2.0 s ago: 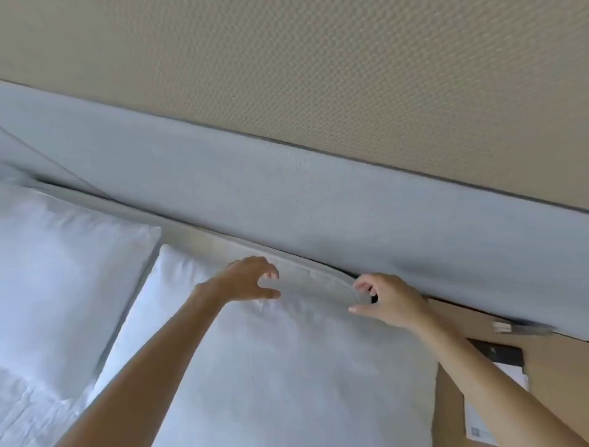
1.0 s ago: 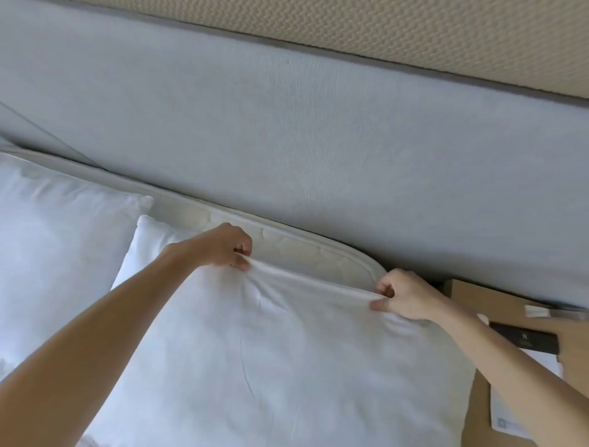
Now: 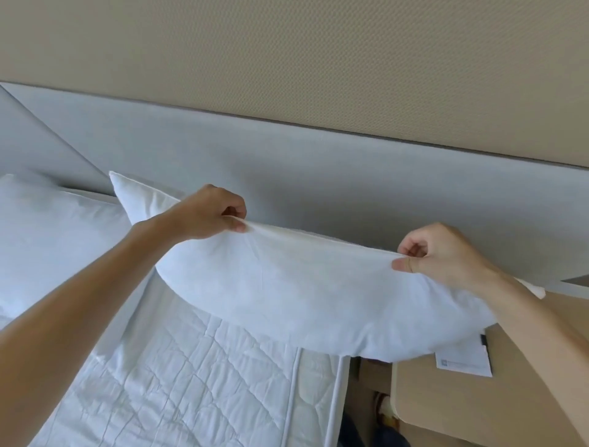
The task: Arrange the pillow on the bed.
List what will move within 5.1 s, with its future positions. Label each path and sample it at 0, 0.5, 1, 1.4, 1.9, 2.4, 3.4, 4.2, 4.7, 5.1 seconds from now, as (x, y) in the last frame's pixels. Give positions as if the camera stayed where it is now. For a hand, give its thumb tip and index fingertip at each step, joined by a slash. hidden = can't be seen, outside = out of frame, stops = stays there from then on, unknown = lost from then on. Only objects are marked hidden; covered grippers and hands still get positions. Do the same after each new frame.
white pillow: (308, 286) (368, 267) (390, 260) (383, 254) (390, 244) (385, 256) (303, 225) (277, 223) (273, 229) (275, 230)
left hand: (244, 226)/(235, 223) (278, 214)/(266, 209) (333, 204)/(328, 198) (286, 192)/(282, 186) (282, 184)/(280, 179) (253, 177)/(254, 172) (225, 151)/(216, 157) (230, 254)/(244, 241) (228, 265)/(232, 262) (229, 266)/(231, 271)
right hand: (389, 267)/(401, 264) (460, 260)/(476, 256) (477, 246)/(488, 247) (478, 227)/(487, 232) (488, 215)/(495, 219) (442, 236)/(451, 227) (329, 185)/(335, 188) (215, 155)/(231, 157) (211, 148)/(221, 150) (208, 151)/(220, 151)

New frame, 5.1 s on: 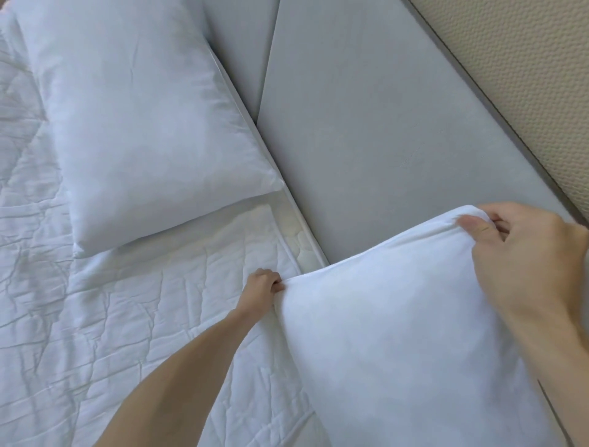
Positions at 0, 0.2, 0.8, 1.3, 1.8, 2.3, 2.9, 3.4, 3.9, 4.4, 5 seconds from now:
white pillow: (433, 392) (427, 389) (421, 395) outside outside outside outside outside outside outside outside
left hand: (278, 285)/(275, 292) (272, 287)/(272, 291) (264, 282)/(269, 285) (471, 235)/(478, 218) (443, 213)/(453, 217) outside (557, 445)/(577, 442) outside outside outside outside
right hand: (458, 211)/(467, 223) (467, 211)/(468, 222) (462, 215)/(465, 223) (482, 319)/(497, 310) (523, 375)/(537, 393) outside outside outside outside outside outside

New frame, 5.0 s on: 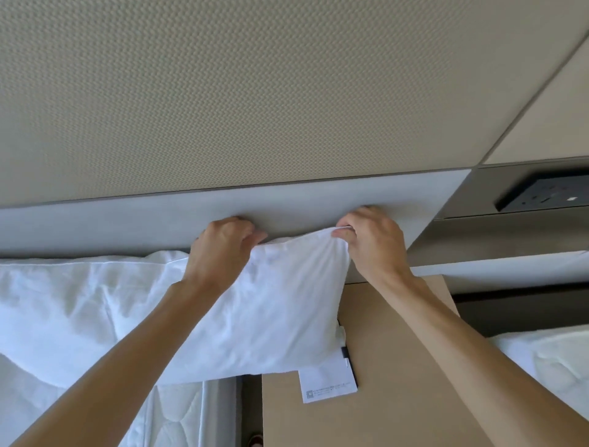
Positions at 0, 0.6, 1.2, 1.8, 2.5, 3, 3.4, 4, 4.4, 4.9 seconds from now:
white pillow: (152, 318) (202, 317) (204, 317) (208, 323) (188, 313) (155, 322) (162, 321) (163, 319) (162, 319) (163, 309)
left hand: (264, 234)/(256, 240) (338, 232)/(325, 240) (349, 230)/(322, 227) (346, 224)/(331, 227) (344, 229)/(339, 228) (237, 270)/(236, 256) (226, 252)/(222, 253) (168, 254)/(166, 255) (183, 371)/(194, 372) (187, 340)/(204, 329)
right hand: (336, 228)/(343, 233) (319, 289)/(326, 275) (323, 350)/(329, 347) (336, 359)/(355, 364) (340, 331)/(337, 305) (335, 238)/(334, 235) (345, 233)/(343, 235) (341, 236)/(344, 230) (221, 326)/(226, 345) (187, 339)/(204, 324)

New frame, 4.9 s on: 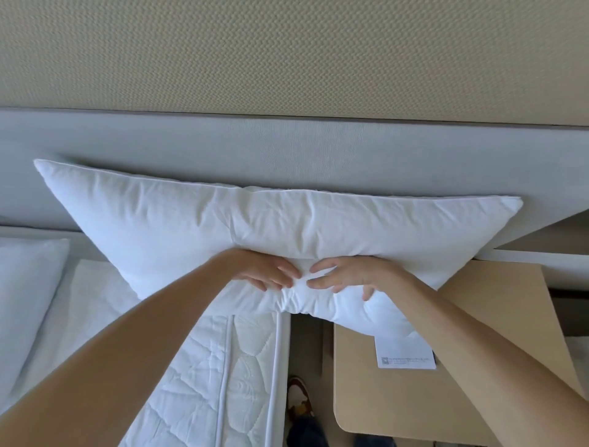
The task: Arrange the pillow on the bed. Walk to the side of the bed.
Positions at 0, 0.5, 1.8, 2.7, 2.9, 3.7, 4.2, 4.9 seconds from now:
white pillow: (281, 251) (276, 256) (281, 264) stops
left hand: (290, 285)/(300, 277) (249, 297)/(261, 280) (230, 251)/(232, 241) outside outside outside/(264, 432) outside unknown
right hand: (304, 285)/(308, 273) (359, 304)/(357, 291) (404, 262)/(413, 248) outside outside outside/(436, 405) outside unknown

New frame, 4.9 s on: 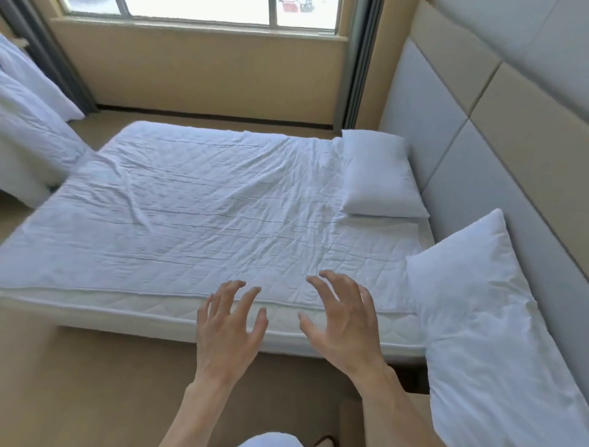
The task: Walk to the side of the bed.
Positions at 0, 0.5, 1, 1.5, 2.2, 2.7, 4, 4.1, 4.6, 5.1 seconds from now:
left hand: (263, 313)/(259, 293) (27, 342)/(24, 320) outside outside outside outside outside outside outside (46, 56)/(51, 55)
right hand: (303, 315)/(313, 280) (73, 337)/(84, 299) outside outside outside outside outside outside outside/(6, 67) (54, 55)/(65, 55)

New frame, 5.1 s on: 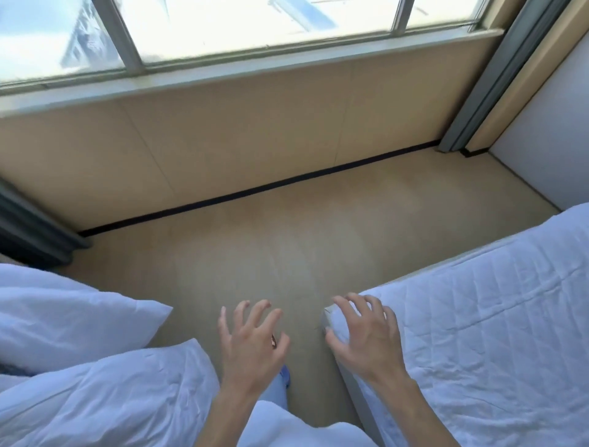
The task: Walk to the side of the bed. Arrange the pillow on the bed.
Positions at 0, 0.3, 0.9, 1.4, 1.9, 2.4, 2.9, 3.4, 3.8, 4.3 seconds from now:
left hand: (281, 337)/(281, 321) (277, 235)/(278, 224) (349, 137)/(352, 134) (420, 103)/(425, 101) (501, 78)/(507, 79) (574, 83)/(581, 83) outside outside outside outside
right hand: (331, 332)/(338, 307) (315, 227)/(325, 212) (377, 140)/(387, 135) (444, 113)/(457, 112) (517, 82)/(530, 86) outside outside outside outside outside

